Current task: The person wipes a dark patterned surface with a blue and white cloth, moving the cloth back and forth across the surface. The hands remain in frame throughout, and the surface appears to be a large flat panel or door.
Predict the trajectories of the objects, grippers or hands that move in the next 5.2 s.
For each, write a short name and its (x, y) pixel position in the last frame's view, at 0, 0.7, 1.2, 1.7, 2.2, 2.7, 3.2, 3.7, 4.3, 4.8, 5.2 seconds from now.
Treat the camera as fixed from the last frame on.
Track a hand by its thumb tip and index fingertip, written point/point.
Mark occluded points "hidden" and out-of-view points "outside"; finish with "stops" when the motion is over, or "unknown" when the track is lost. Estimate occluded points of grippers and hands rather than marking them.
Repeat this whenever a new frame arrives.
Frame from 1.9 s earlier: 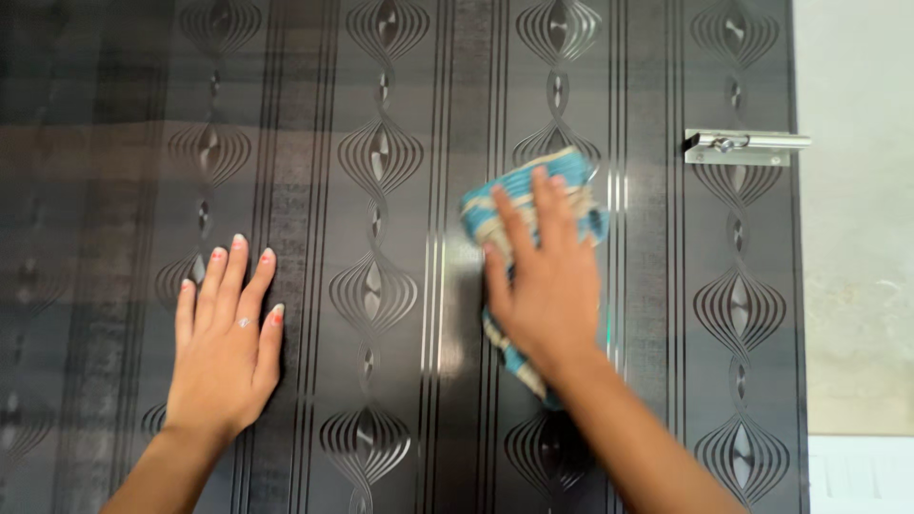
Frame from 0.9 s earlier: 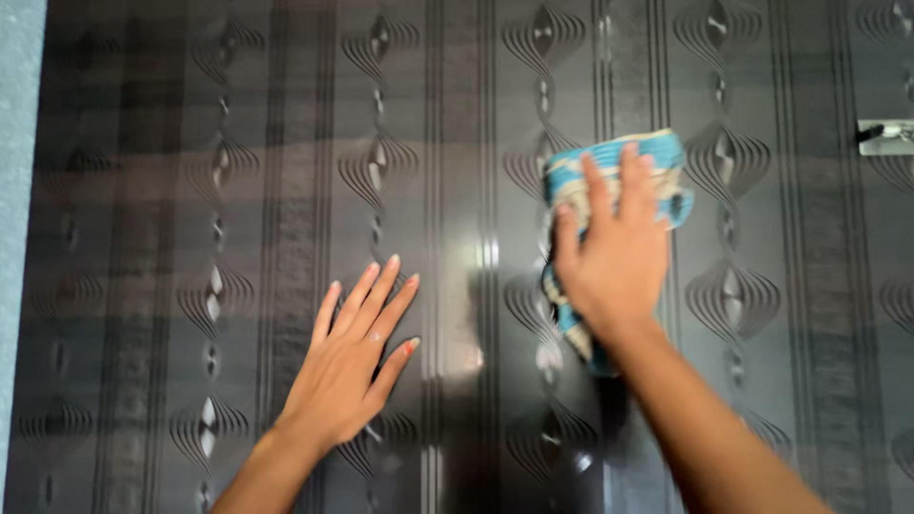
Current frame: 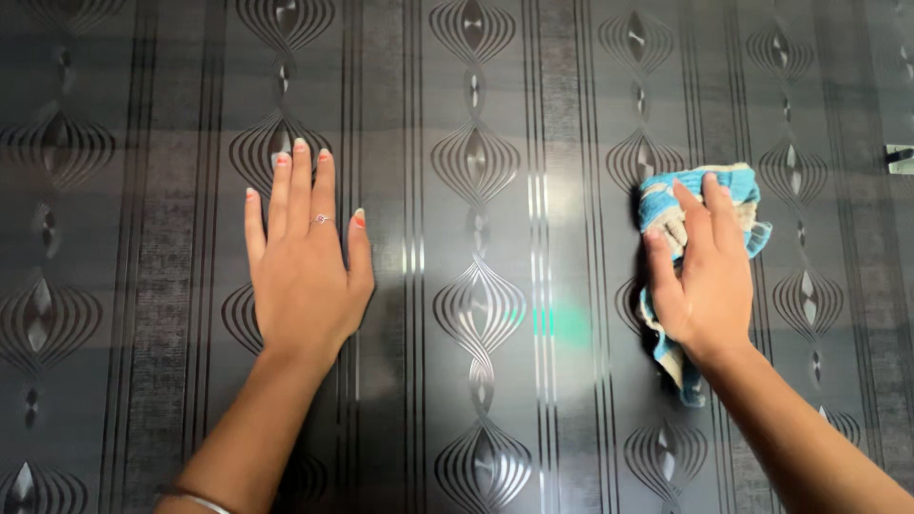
blue and white striped cloth: (700, 246) (450, 294) (449, 220) (436, 227) (508, 226) (371, 286) (530, 194) (271, 231) (427, 241) (220, 241) (316, 230)
left hand: (354, 222)/(319, 157) (449, 317)/(439, 241) (508, 234)/(508, 166) (495, 230)/(471, 164) (549, 249)/(556, 178) (433, 277)/(401, 213) (577, 222)/(584, 154) (339, 237)/(313, 166) (490, 268)/(481, 188) (300, 249)/(273, 170) (382, 256)/(379, 182)
right hand: (652, 231)/(680, 183) (416, 267)/(449, 190) (640, 257)/(632, 185) (653, 268)/(651, 202) (653, 283)/(647, 214) (645, 277)/(644, 214) (644, 268)/(650, 204) (567, 226)/(597, 159) (566, 233)/(597, 169) stops

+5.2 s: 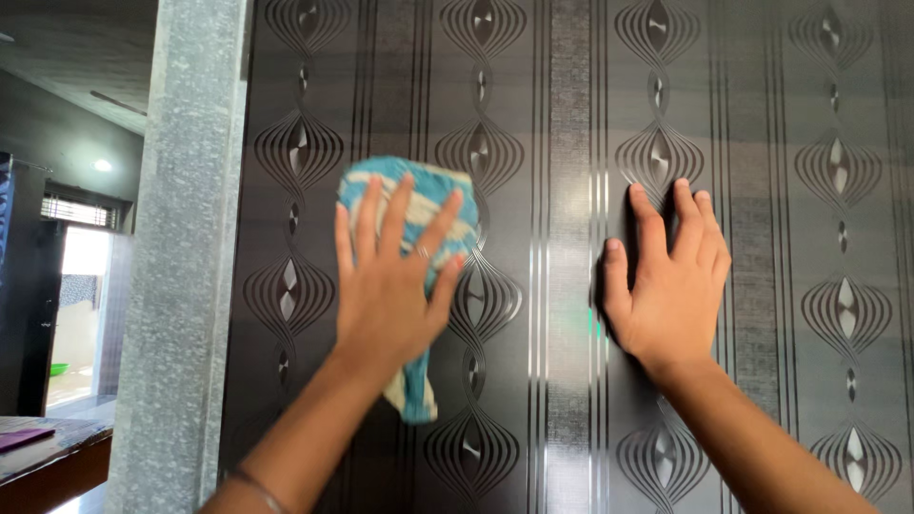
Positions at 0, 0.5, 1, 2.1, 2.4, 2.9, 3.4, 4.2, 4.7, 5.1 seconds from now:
blue and white striped cloth: (408, 240) (284, 175) (323, 308) (421, 360) (442, 233) (609, 258) (456, 285) (541, 496) (386, 278) (552, 272)
left hand: (458, 262)/(458, 202) (342, 175)/(317, 121) (380, 297)/(339, 251) (430, 411)/(473, 375) (491, 237)/(483, 181) (651, 287)/(661, 230) (502, 268)/(468, 222) outside (433, 283)/(423, 230) (590, 306)/(604, 249)
right hand: (614, 246)/(640, 191) (619, 251)/(638, 193) (615, 278)/(617, 216) (742, 278)/(749, 231) (732, 283)/(738, 226) (710, 282)/(702, 220) (717, 268)/(707, 214) (700, 293)/(695, 239) (686, 292)/(706, 235) (664, 301)/(673, 242)

